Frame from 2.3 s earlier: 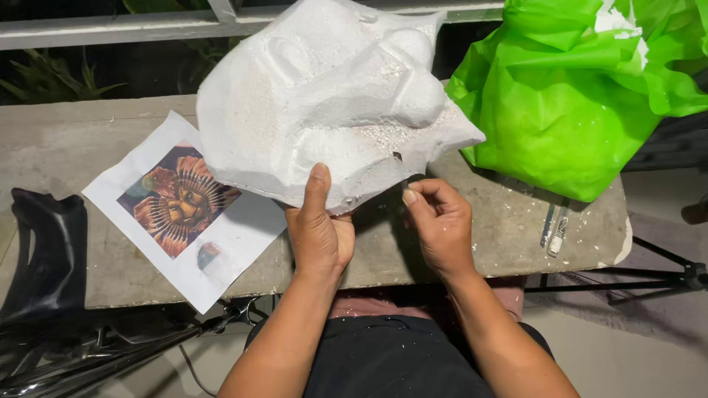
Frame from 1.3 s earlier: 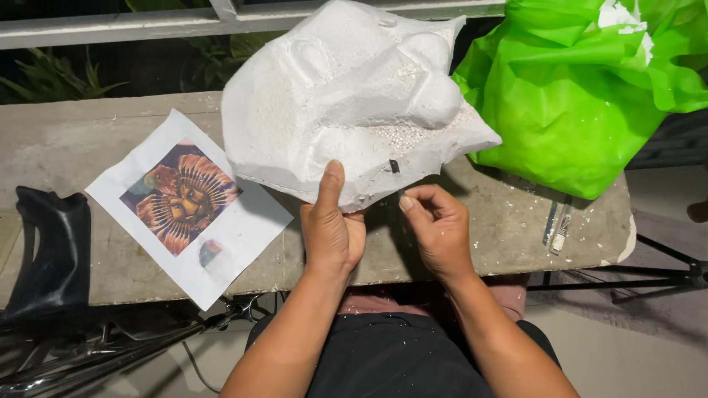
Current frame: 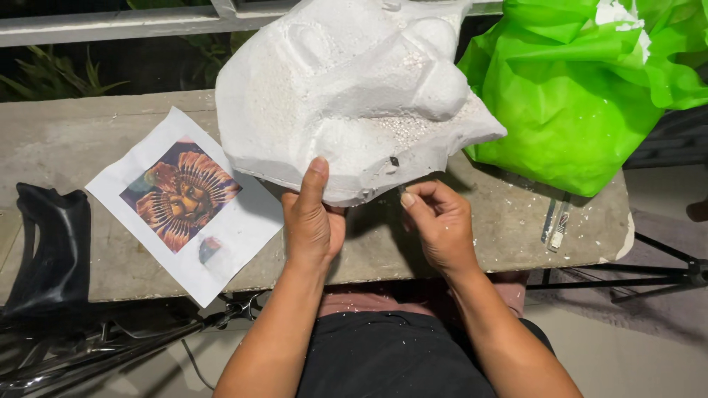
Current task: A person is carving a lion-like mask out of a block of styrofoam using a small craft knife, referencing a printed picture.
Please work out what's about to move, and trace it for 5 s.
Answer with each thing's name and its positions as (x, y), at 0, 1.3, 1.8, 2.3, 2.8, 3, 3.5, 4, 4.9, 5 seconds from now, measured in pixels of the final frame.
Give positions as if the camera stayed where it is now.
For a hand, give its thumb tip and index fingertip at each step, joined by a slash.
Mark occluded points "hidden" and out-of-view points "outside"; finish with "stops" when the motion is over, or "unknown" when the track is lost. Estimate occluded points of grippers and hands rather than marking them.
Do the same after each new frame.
white styrofoam lion mask: (348, 97) (366, 95) (370, 97) (370, 97) (369, 95) (328, 91) (235, 74) (300, 77) (399, 51) (420, 24)
thin craft knife blade: (398, 175) (392, 182) (395, 177) (394, 179) (386, 187) (407, 186) (448, 222) (444, 210) (440, 215) (439, 216)
jagged styrofoam offcut: hidden hidden hidden hidden hidden (426, 175) (423, 209) stops
left hand: (324, 164)/(318, 152) (335, 158)/(333, 151) (344, 163)/(342, 156) (348, 164)/(343, 157) (349, 161)/(343, 151) (337, 173)/(326, 163) (221, 128)/(216, 120) (213, 89)/(209, 69) (271, 78)/(294, 64) (318, 137)/(317, 120)
right hand: (405, 194)/(404, 195) (399, 199)/(399, 202) (400, 196)/(399, 198) (400, 197)/(399, 199) (396, 203)/(396, 206) (416, 207)/(418, 210) (473, 229)/(470, 236) (467, 221)/(462, 217) (461, 127)/(477, 88) (474, 106)/(493, 84)

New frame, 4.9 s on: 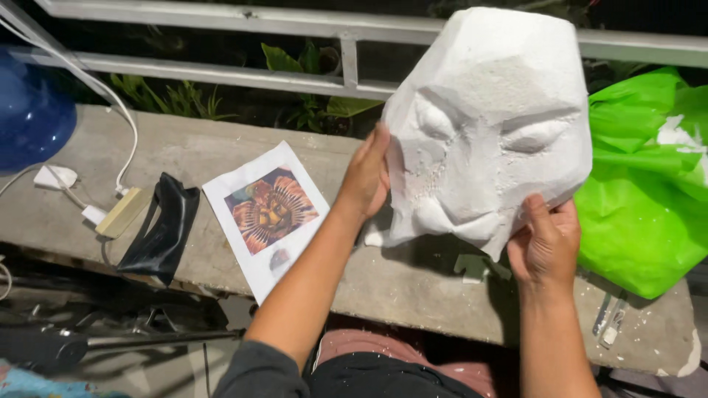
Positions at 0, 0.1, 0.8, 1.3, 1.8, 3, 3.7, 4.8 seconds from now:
white styrofoam lion mask: (487, 130) (508, 115) (465, 144) (459, 152) (468, 150) (440, 154) (398, 145) (504, 163)
left hand: (388, 132)/(396, 126) (403, 182)/(404, 170) (419, 184)/(365, 143) (396, 169)/(385, 161) (396, 190)/(388, 152) (376, 172)/(383, 159) (364, 187)/(359, 166) (418, 221)/(419, 222)
right hand: (531, 197)/(547, 170) (545, 181)/(564, 169) (515, 193)/(528, 184) (504, 213)/(518, 189) (506, 210)/(521, 182) (490, 222)/(513, 186) (501, 224)/(502, 213) (560, 220)/(557, 229)

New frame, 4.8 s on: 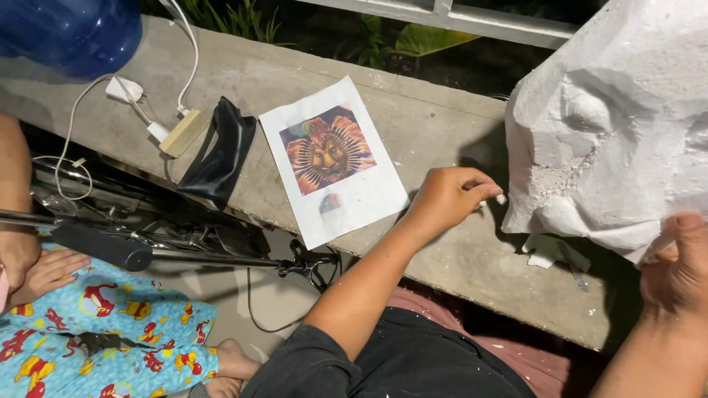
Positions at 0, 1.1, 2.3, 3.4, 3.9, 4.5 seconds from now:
white styrofoam lion mask: (619, 133) (662, 135) (512, 120) (482, 98) (516, 106) (546, 117)
thin craft knife blade: (573, 269) (573, 269) (573, 269) (576, 257) (629, 267) (698, 206)
left hand: (497, 190)/(498, 191) (471, 156)/(474, 127) (444, 141)/(455, 121) (435, 172)/(430, 137) (448, 154)/(461, 148) (489, 172)/(482, 155)
right hand: (679, 215)/(669, 225) (687, 218)/outside (638, 271)/(641, 263) (589, 274)/(596, 272) (649, 288)/(641, 278) (663, 226)/(674, 226)

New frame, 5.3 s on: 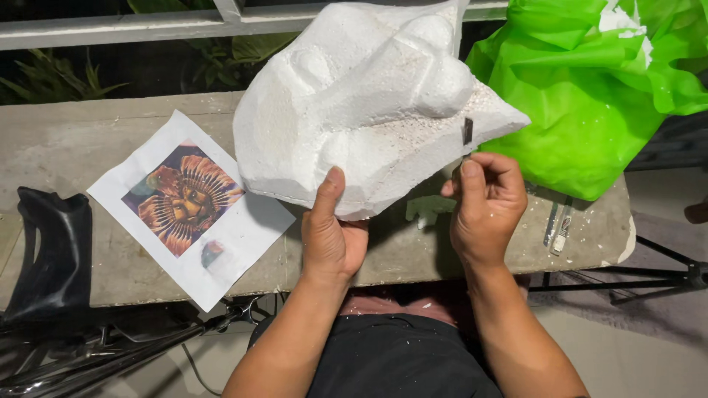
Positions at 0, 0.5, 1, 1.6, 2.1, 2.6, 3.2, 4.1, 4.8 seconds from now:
white styrofoam lion mask: (365, 105) (366, 104) (366, 105) (378, 108) (383, 102) (313, 99) (346, 86) (463, 88) (481, 76)
thin craft knife blade: (467, 139) (453, 136) (423, 157) (416, 164) (402, 186) (435, 199) (486, 189) (600, 91) (625, 75)
thin styrofoam sliver: hidden hidden hidden hidden hidden (419, 151) hidden hidden (351, 159)
left hand: (339, 178)/(334, 163) (345, 173)/(339, 159) (341, 165)/(336, 152) (357, 167)/(353, 155) (357, 161)/(360, 151) (357, 186)/(337, 171) (297, 142)/(273, 115) (364, 119)/(337, 55) (340, 173)/(340, 158)
right hand: (471, 161)/(474, 158) (459, 162)/(461, 158) (433, 180)/(432, 177) (427, 182)/(426, 180) (417, 199)/(416, 200) (447, 216)/(444, 216) (489, 205)/(488, 203) (581, 116)/(573, 119) (593, 107)/(589, 105)

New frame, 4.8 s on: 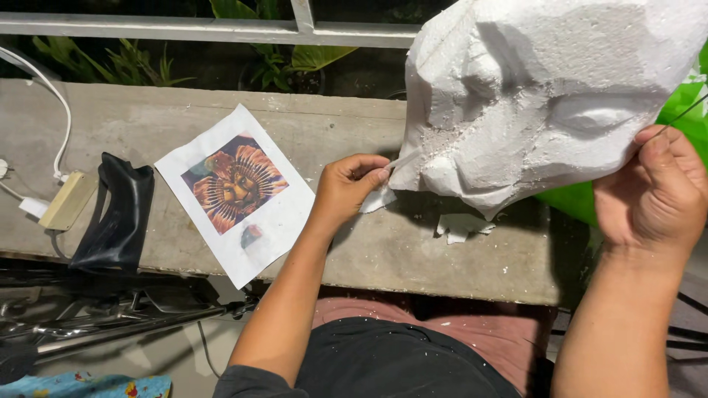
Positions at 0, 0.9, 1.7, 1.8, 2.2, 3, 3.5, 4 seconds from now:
white styrofoam lion mask: (537, 99) (479, 145) (438, 204) (438, 206) (426, 213) (426, 205) (444, 212) (442, 208)
thin craft knife blade: (686, 112) hidden (546, 199) (543, 204) (604, 150) (412, 166) (431, 174) (436, 163)
thin styrofoam sliver: (400, 161) hidden hidden hidden hidden hidden (350, 188) (350, 188)
left hand: (387, 174)/(388, 161) (406, 176)/(378, 195) (387, 190)/(385, 195) (386, 191)/(395, 188) (385, 189)/(393, 184) (438, 194)/(426, 185) (452, 197)/(435, 200) (459, 200)/(438, 202)
right hand: (649, 139)/(645, 138) (584, 172)/(573, 169) (551, 220)/(543, 217) (549, 220)/(543, 221) (595, 173)/(601, 175) (458, 192)/(440, 175) (469, 200)/(458, 192) (471, 191)/(464, 177)

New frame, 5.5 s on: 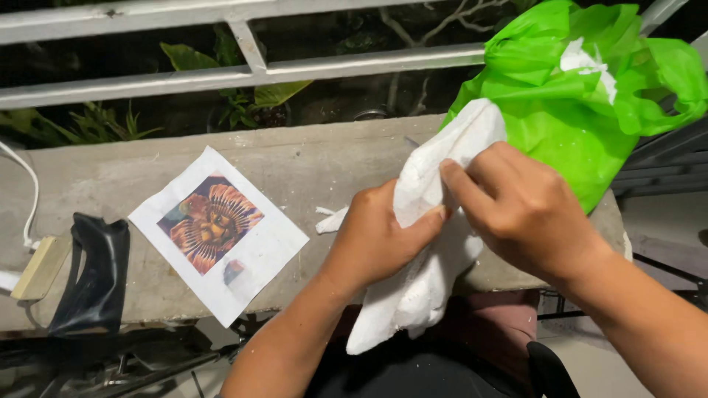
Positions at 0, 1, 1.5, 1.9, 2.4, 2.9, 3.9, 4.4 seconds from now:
white styrofoam lion mask: (426, 227) (436, 233) (437, 254) (396, 245) (348, 213) (365, 203) (407, 209) (402, 208)
thin craft knife blade: (418, 147) (453, 158) (493, 189) (473, 179) (448, 176) (459, 188) hidden hidden
left hand: (440, 213)/(428, 201) (452, 220)/(438, 206) (457, 235)/(441, 225) (435, 208)/(416, 199) (419, 70)/(418, 114) (485, 135)/(428, 110) (470, 188)/(468, 170) (473, 197)/(465, 152)
right hand: (465, 178)/(449, 166) (504, 186)/(481, 171) (529, 206)/(510, 193) (491, 199)/(489, 195) (465, 205)/(455, 195) (467, 211)/(465, 203) (481, 211)/(483, 218) (481, 220)/(484, 229)

